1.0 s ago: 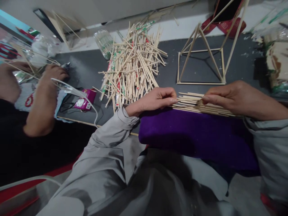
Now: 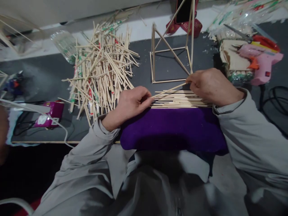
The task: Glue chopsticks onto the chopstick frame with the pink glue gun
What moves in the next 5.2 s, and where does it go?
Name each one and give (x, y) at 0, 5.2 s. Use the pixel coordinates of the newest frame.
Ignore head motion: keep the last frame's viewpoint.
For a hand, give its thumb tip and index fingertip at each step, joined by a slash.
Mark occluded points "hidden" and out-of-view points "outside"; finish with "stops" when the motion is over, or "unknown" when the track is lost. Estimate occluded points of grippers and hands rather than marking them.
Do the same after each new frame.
left hand: (153, 98)/(149, 100) outside/(30, 25)

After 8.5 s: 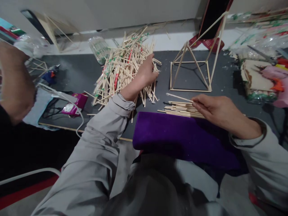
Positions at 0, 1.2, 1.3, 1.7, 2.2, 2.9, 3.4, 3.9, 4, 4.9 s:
wooden chopstick with glue residue: (187, 100) (189, 98) (189, 98) (189, 96) (188, 111) (211, 73) (196, 71) (184, 71) (185, 73) (182, 71)
left hand: (155, 72)/(159, 58) (175, 94)/(166, 96) (178, 90)/(166, 97) (176, 81)/(168, 94) (181, 109)/(178, 112) (195, 113)/(187, 113) (195, 110)/(186, 111) (193, 107)/(186, 109) (193, 109)/(187, 112) (194, 107)/(183, 109)
right hand: (194, 106)/(192, 104) (197, 102)/(195, 108) (197, 102)/(195, 108) (199, 101)/(196, 107) (197, 113)/(195, 115) (199, 98)/(197, 94) (192, 94)/(187, 102) (183, 94)/(183, 102) (182, 95)/(184, 102) (186, 99)/(186, 100)

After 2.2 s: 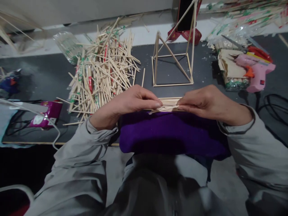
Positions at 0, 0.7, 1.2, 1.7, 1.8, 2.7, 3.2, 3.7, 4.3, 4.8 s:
wooden chopstick with glue residue: (171, 107) (186, 67) (172, 66) (160, 66) (161, 68) (158, 66) (164, 72) (150, 72) (158, 74) (162, 70)
left hand: (162, 107)/(162, 109) (177, 109)/(170, 110) (177, 106)/(169, 108) (174, 104)/(169, 105) (174, 106)/(170, 109) (174, 103)/(166, 106) (176, 109)/(168, 111) (172, 106)/(173, 105) (171, 105)/(172, 86) (171, 108)/(173, 84)
right hand: (179, 108)/(178, 110) (178, 94)/(176, 89) (171, 91)/(167, 98) (163, 91)/(164, 99) (162, 92)/(164, 99) (166, 95)/(167, 97) (168, 99)/(168, 103) (170, 98)/(173, 99) (164, 98)/(166, 101) (166, 101)/(167, 108)

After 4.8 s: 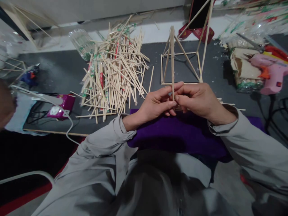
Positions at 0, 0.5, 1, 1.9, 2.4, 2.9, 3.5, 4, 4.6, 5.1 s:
wooden chopstick with glue residue: (173, 67) (157, 64) (141, 63) (140, 59) (147, 59) (154, 61) (144, 54) (142, 52) (138, 73) (123, 72)
left hand: (179, 106)/(182, 82) (177, 97)/(179, 79) (168, 83)/(165, 86) (174, 92)/(172, 94) (172, 88)/(172, 87) (175, 98)/(178, 93) (170, 89)/(173, 83) (171, 93)/(176, 91) (173, 97)/(177, 88) (168, 89)/(170, 89)
right hand: (175, 98)/(176, 105) (178, 95)/(179, 97) (172, 99)/(171, 101) (171, 103)/(173, 108) (169, 101)/(173, 109) (170, 105)/(175, 113) (169, 102)/(172, 110) (169, 104)/(171, 109) (168, 97)/(174, 103) (174, 96)/(172, 98)

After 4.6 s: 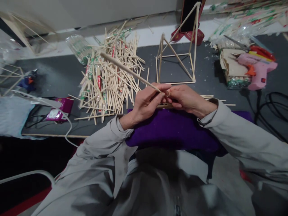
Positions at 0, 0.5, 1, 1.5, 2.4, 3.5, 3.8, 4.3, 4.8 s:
wooden chopstick with glue residue: (133, 74) (118, 74) (144, 76) (154, 65) (161, 76) (167, 78) (172, 84) (168, 94) (172, 97)
left hand: (166, 96)/(170, 87) (161, 88)/(163, 88) (158, 80)/(160, 76) (167, 95)/(167, 91) (168, 99)/(170, 97) (171, 101)/(173, 99) (174, 105)/(176, 103) (174, 101)/(171, 108) (178, 106)/(176, 112)
right hand: (163, 96)/(169, 102) (168, 95)/(166, 96) (170, 91)/(167, 91) (204, 48)/(200, 58) (236, 5)/(236, 13) (211, 69)/(210, 73) (179, 69)/(177, 66) (169, 77)/(169, 81) (177, 82)/(176, 86)

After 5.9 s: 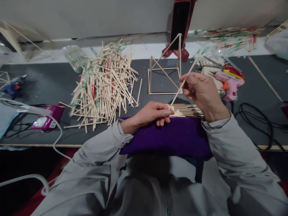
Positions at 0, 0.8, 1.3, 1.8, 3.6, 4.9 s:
wooden chopstick with glue residue: (183, 83) (197, 74) (160, 84) (146, 94) (184, 40) (178, 54)
left hand: (175, 113)/(173, 116) (174, 112)/(174, 119) (166, 107)/(164, 101) (160, 108)/(159, 107) unknown
right hand: (183, 77)/(180, 81) (171, 107)/(168, 107) (164, 105)/(172, 112) (159, 111)/(161, 114) (184, 68)/(182, 71) (183, 76)/(179, 79)

